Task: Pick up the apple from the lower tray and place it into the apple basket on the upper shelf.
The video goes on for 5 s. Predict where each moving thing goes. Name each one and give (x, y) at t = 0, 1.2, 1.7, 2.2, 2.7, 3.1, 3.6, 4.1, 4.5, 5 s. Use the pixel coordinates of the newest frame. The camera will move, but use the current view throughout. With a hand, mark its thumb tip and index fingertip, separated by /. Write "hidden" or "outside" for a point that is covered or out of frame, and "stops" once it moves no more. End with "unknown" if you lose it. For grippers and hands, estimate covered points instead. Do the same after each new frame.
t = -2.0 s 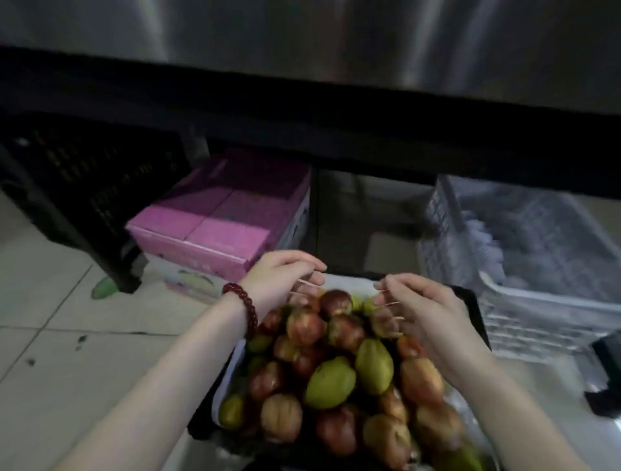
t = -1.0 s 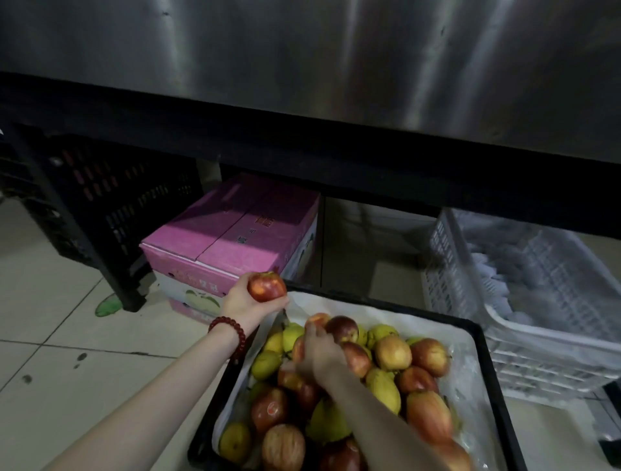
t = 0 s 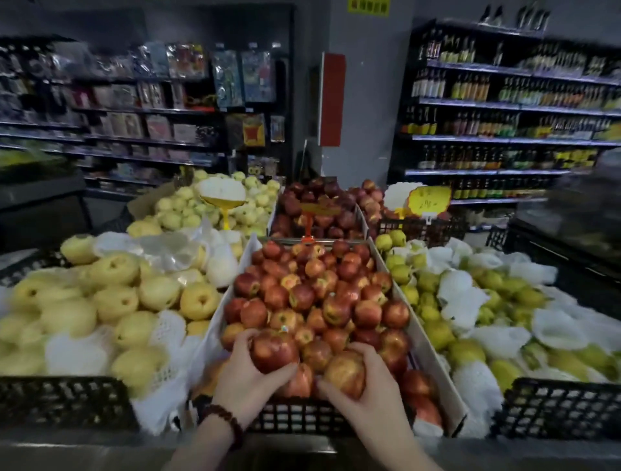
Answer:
dark red apple with yellow top: outside outside outside outside outside outside outside (357, 392) (344, 323) (345, 333)
orange-yellow apple: outside outside outside outside outside outside outside (421, 397) (377, 346) (370, 352)
left hand: (302, 363)/(268, 326) (319, 370)/(324, 367) outside outside outside outside outside (380, 413)/(358, 371) (357, 335)/(334, 307) (350, 327)/(341, 311)
right hand: (315, 394)/(337, 353) (339, 362)/(332, 365) outside outside outside outside outside (407, 417)/(421, 372) (359, 350)/(383, 340) (370, 330)/(378, 317)

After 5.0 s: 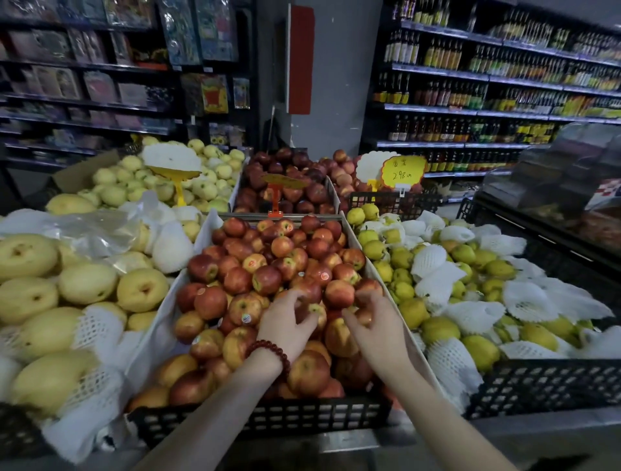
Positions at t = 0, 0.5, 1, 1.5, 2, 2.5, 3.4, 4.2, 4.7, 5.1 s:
small red-yellow apple: outside outside outside outside outside outside (251, 300) (262, 271) hidden hidden
red apple with yellow-green top: outside outside outside outside outside outside (331, 326) (321, 282) hidden hidden
left hand: (319, 309)/(308, 291) outside outside outside outside outside (277, 312)/(248, 279) (279, 290)/(275, 270) (275, 340)/(273, 340) outside
right hand: (342, 311)/(351, 296) outside outside outside outside outside (301, 340)/(331, 296) (309, 284)/(337, 257) (301, 335)/(298, 343) outside

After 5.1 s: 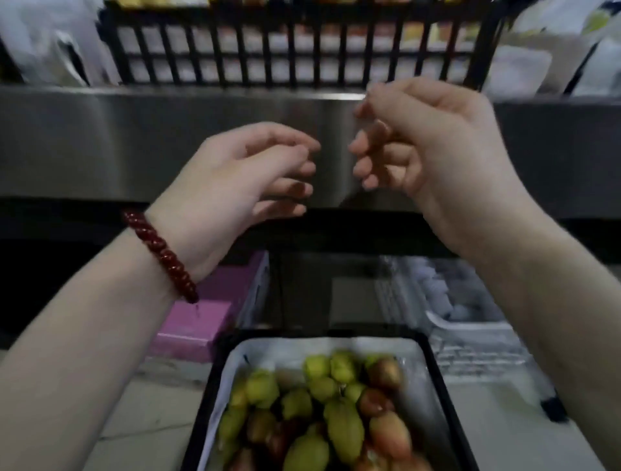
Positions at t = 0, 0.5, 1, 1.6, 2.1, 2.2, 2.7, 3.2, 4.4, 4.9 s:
dark red apple: (279, 439) (279, 439) (284, 430) (304, 364) (317, 355) (314, 351) (319, 210) outside outside outside
orange-red apple: (384, 373) (384, 373) (384, 371) (383, 369) (384, 365) (385, 359) (441, 192) outside outside outside
left hand: (306, 149)/(321, 149) (316, 349)/(325, 348) (271, 470)/(288, 415) (318, 387)/(308, 344) (332, 376)/(324, 328) (332, 373)/(323, 324) (353, 244)/(336, 156) outside outside outside
right hand: (369, 85)/(358, 112) (369, 322)/(365, 334) (345, 353)/(344, 365) (380, 376)/(401, 354) (372, 371)/(402, 349) (368, 367)/(397, 350) (431, 199)/(439, 159) outside outside outside

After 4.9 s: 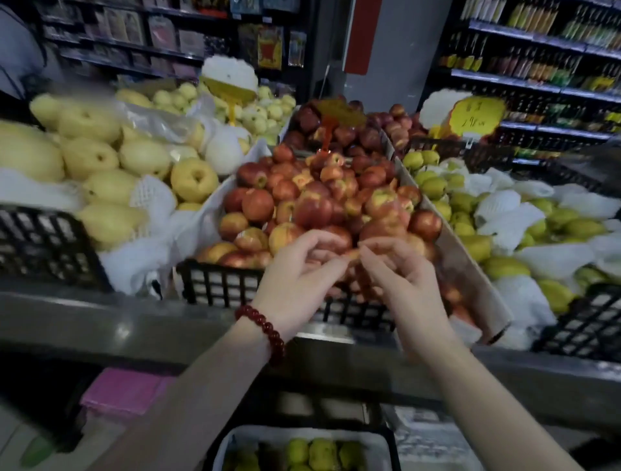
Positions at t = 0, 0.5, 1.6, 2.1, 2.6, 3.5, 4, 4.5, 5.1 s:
red apple with red sticker: hidden hidden hidden outside outside (345, 333) (253, 199) (253, 235) (257, 223)
orange apple with white sticker: outside outside outside outside outside (310, 349) (350, 196) (323, 228) (330, 231)
left hand: (347, 256)/(353, 246) (291, 423)/(299, 419) unknown
right hand: (361, 251)/(356, 250) (316, 425)/(313, 414) outside unknown

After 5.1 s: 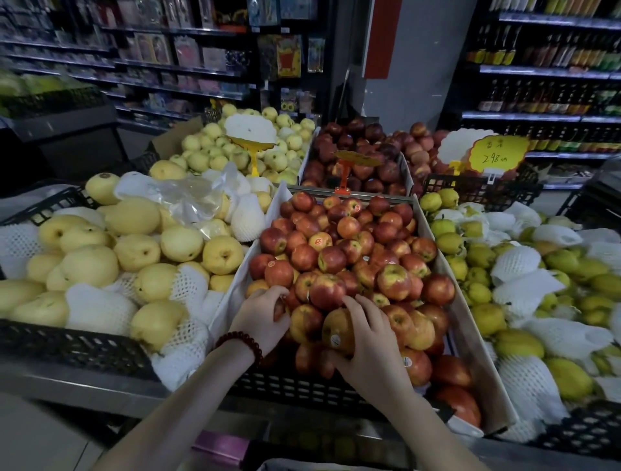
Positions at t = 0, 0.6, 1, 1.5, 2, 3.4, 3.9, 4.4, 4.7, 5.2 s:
red-green apple with red sticker: outside outside outside outside outside hidden (266, 300) (256, 276) (247, 282) hidden
large orange-red apple: outside outside outside outside outside hidden (355, 356) (292, 282) (285, 284) hidden
left hand: (289, 309)/(290, 289) (314, 459)/(320, 448) outside outside outside unknown
right hand: (323, 348)/(342, 293) outside/(333, 460) outside outside outside unknown

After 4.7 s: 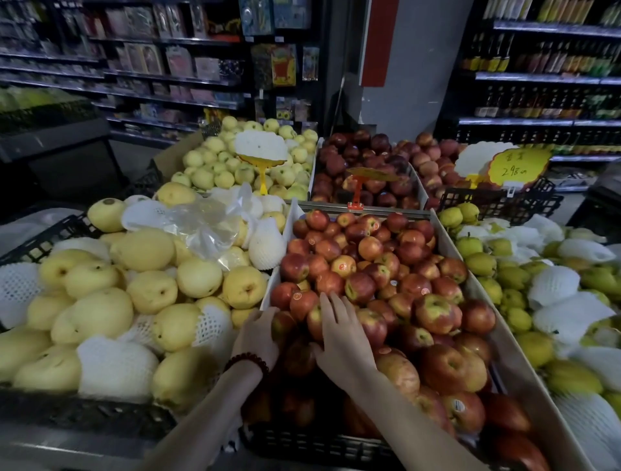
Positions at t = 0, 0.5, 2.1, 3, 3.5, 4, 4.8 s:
yellow streaked apple: hidden hidden outside hidden hidden hidden (523, 361)
red apple with green top: outside outside outside hidden hidden hidden (516, 419)
left hand: (284, 327)/(283, 307) (328, 367)/(331, 347) outside unknown
right hand: (312, 334)/(325, 288) (349, 376)/(348, 366) outside unknown

